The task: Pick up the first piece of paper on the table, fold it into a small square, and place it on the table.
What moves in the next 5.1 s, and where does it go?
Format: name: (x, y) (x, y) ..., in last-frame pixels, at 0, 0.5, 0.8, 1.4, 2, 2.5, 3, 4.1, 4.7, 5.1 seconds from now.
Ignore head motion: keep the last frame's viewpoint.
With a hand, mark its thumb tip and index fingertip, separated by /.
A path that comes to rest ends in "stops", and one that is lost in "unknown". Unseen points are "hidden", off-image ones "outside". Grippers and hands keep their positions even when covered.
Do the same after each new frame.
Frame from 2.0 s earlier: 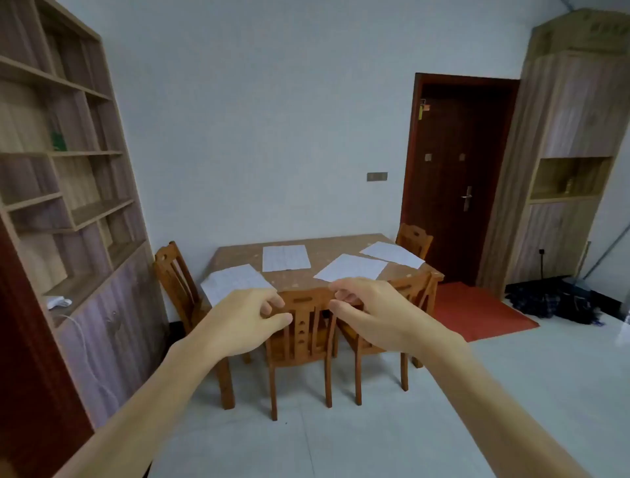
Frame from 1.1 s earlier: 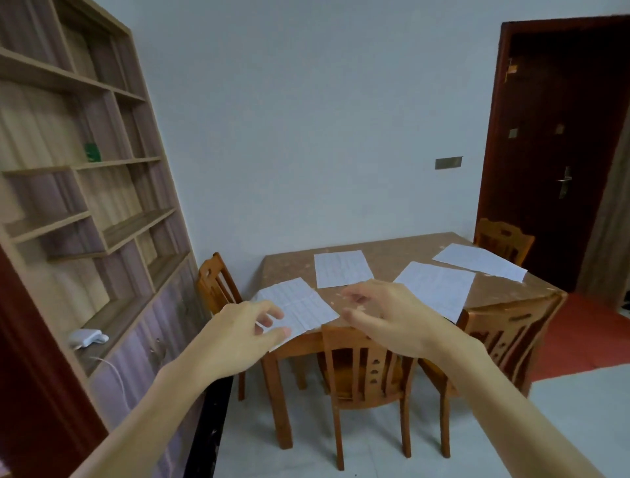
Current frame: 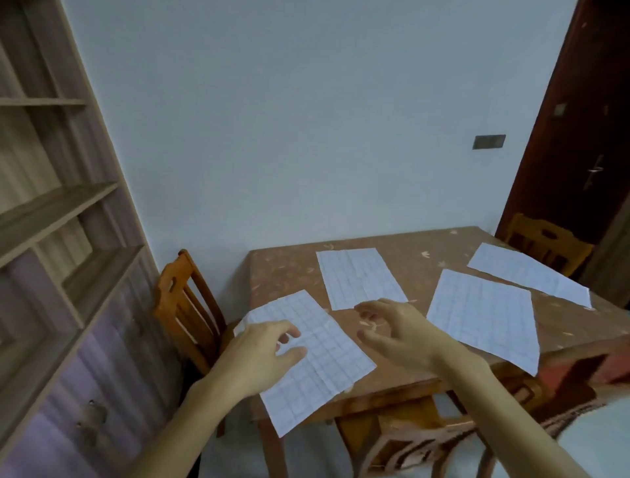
white grid-patterned sheet: (303, 353) (303, 353) (303, 353) (303, 353) (300, 343) (308, 333) (344, 314) (350, 231) (311, 205) (311, 184)
left hand: (307, 345)/(301, 329) (289, 352)/(287, 344) (297, 357)/(295, 353) (310, 428)/(308, 403) (300, 412)/(307, 393) (328, 345)/(328, 344) (335, 264)/(339, 264) (312, 181)/(310, 181) (252, 159)/(257, 149) (242, 140)/(239, 133)
right hand: (358, 328)/(354, 306) (322, 332)/(322, 318) (319, 342)/(317, 331) (339, 398)/(326, 383) (342, 395)/(331, 385) (336, 348)/(342, 348) (354, 274)/(353, 276) (384, 225)/(389, 220) (362, 173)/(354, 164) (372, 156)/(350, 140)

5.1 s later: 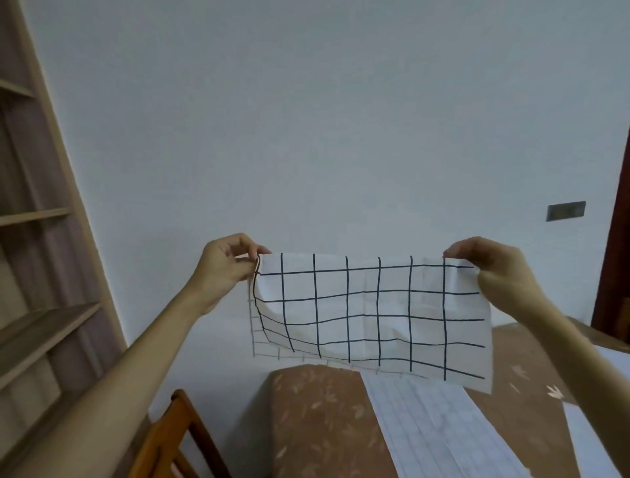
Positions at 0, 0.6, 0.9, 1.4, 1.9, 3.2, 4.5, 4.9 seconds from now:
white grid-patterned sheet: (369, 315) (367, 296) (352, 300) (391, 337) (338, 299) (333, 328) (330, 300) (338, 307)
left hand: (259, 268)/(255, 263) (240, 241)/(246, 237) (227, 233)/(240, 238) (322, 259)/(327, 251) (317, 266)/(310, 253) (275, 282)/(275, 265) (307, 286)/(301, 276) (311, 291)/(313, 281)
right hand: (492, 283)/(450, 260) (467, 228)/(463, 230) (468, 230)/(445, 233) (361, 237)/(364, 230) (375, 252)/(399, 218) (360, 293)/(361, 269) (356, 284)/(370, 271) (351, 286)/(355, 308)

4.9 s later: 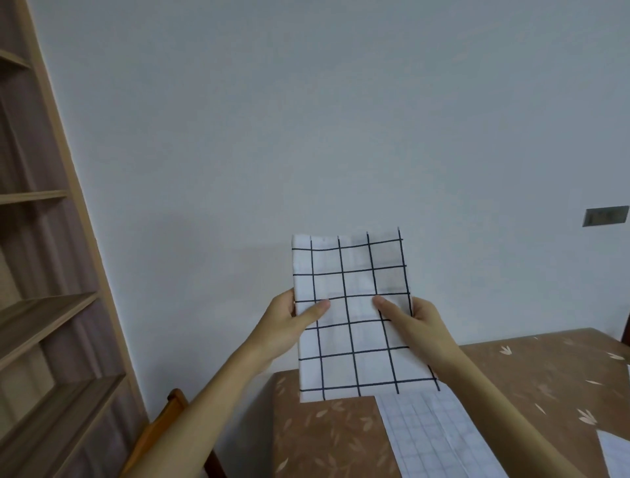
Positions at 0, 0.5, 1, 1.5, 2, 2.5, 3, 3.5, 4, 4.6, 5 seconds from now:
white grid-patterned sheet: (354, 315) (360, 310) (357, 306) (362, 341) (337, 375) (325, 367) (340, 427) (350, 469) (350, 448) outside outside
left hand: (328, 300)/(330, 288) (323, 302)/(336, 298) (313, 296)/(322, 290) (284, 306)/(302, 313) (330, 361)/(329, 352) (310, 361)/(302, 367) (312, 415)/(321, 415) (307, 434)/(320, 446) (337, 450)/(334, 433) outside outside
right hand: (376, 297)/(380, 323) (377, 294)/(374, 295) (388, 302)/(376, 303) (412, 303)/(394, 316) (352, 334)/(351, 289) (332, 377)/(328, 375) (357, 428)/(347, 425) (381, 449)/(363, 451) (365, 442)/(364, 458) outside/(374, 467) outside/(360, 475)

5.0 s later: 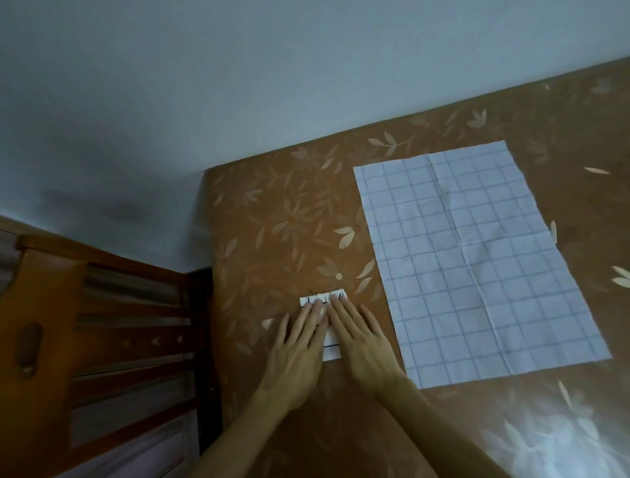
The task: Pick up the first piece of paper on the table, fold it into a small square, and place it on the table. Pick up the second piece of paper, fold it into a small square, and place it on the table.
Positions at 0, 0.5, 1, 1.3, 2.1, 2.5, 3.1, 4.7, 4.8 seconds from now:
white grid-patterned sheet: (471, 258) (471, 258) (471, 258) (464, 248) (576, 340) outside hidden hidden hidden
left hand: (321, 348)/(323, 314) (343, 335)/(337, 302) (433, 392)/(442, 348) (434, 359)/(435, 348) (612, 359)/(564, 387) unknown
right hand: (336, 340)/(330, 307) (380, 323)/(380, 301) (543, 342)/(571, 320) (560, 345)/(589, 331) outside unknown

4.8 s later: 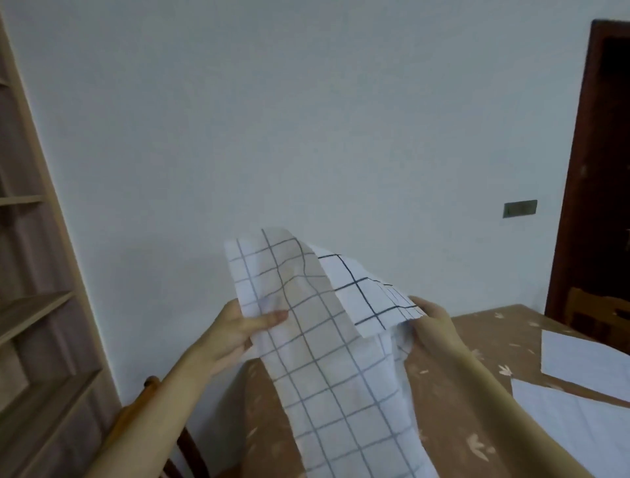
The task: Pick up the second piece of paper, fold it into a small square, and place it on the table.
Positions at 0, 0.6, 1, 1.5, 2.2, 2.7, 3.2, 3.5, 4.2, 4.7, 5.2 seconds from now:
white grid-patterned sheet: (330, 345) (368, 323) (344, 312) (355, 316) (386, 353) (370, 345) (361, 341) (362, 331) (370, 340) (358, 334) (365, 341)
left hand: (287, 318)/(289, 299) (301, 310)/(300, 280) (260, 276)/(279, 268) (260, 261)/(274, 265) (370, 304)/(368, 287) (337, 281)/(336, 274) (330, 283)/(325, 274) (334, 288)/(330, 275) (325, 272)/(330, 273) (318, 261)/(316, 265) (312, 260)/(308, 263)
right hand: (398, 317)/(388, 312) (422, 272)/(416, 269) (446, 266)/(429, 251) (457, 281)/(429, 280) (367, 285)/(352, 257) (413, 290)/(438, 304) (413, 283)/(412, 285) (418, 274)/(413, 266) (426, 271)/(424, 256) (408, 284)/(409, 285) (409, 317)/(396, 308)

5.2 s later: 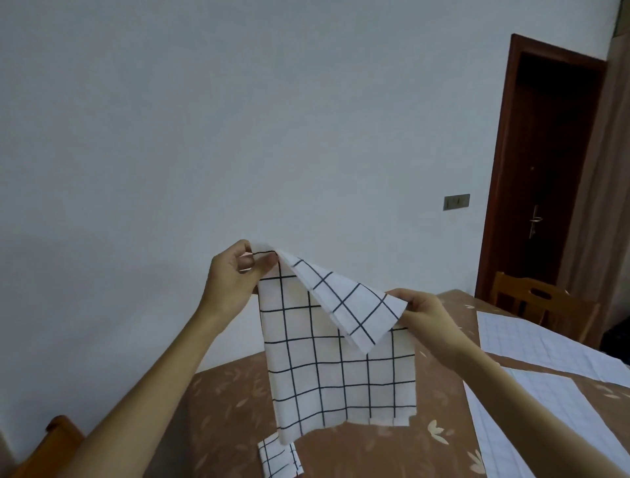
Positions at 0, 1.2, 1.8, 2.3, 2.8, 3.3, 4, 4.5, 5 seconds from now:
white grid-patterned sheet: (335, 345) (350, 342) (337, 341) (349, 347) (338, 303) (343, 309) (346, 304) (346, 334) (336, 329)
left hand: (277, 257)/(271, 260) (298, 300)/(306, 298) (282, 289)/(290, 293) (334, 338)/(329, 317) (311, 289)/(308, 276) (324, 301)/(322, 288) (304, 302)/(309, 293) (299, 304)/(304, 307) (304, 306)/(308, 292)
right hand: (388, 316)/(374, 307) (422, 312)/(402, 307) (397, 305)/(393, 297) (367, 303)/(364, 272) (385, 287)/(382, 280) (358, 296)/(356, 294) (383, 300)/(368, 298) (391, 286)/(367, 294) (367, 320)/(360, 292)

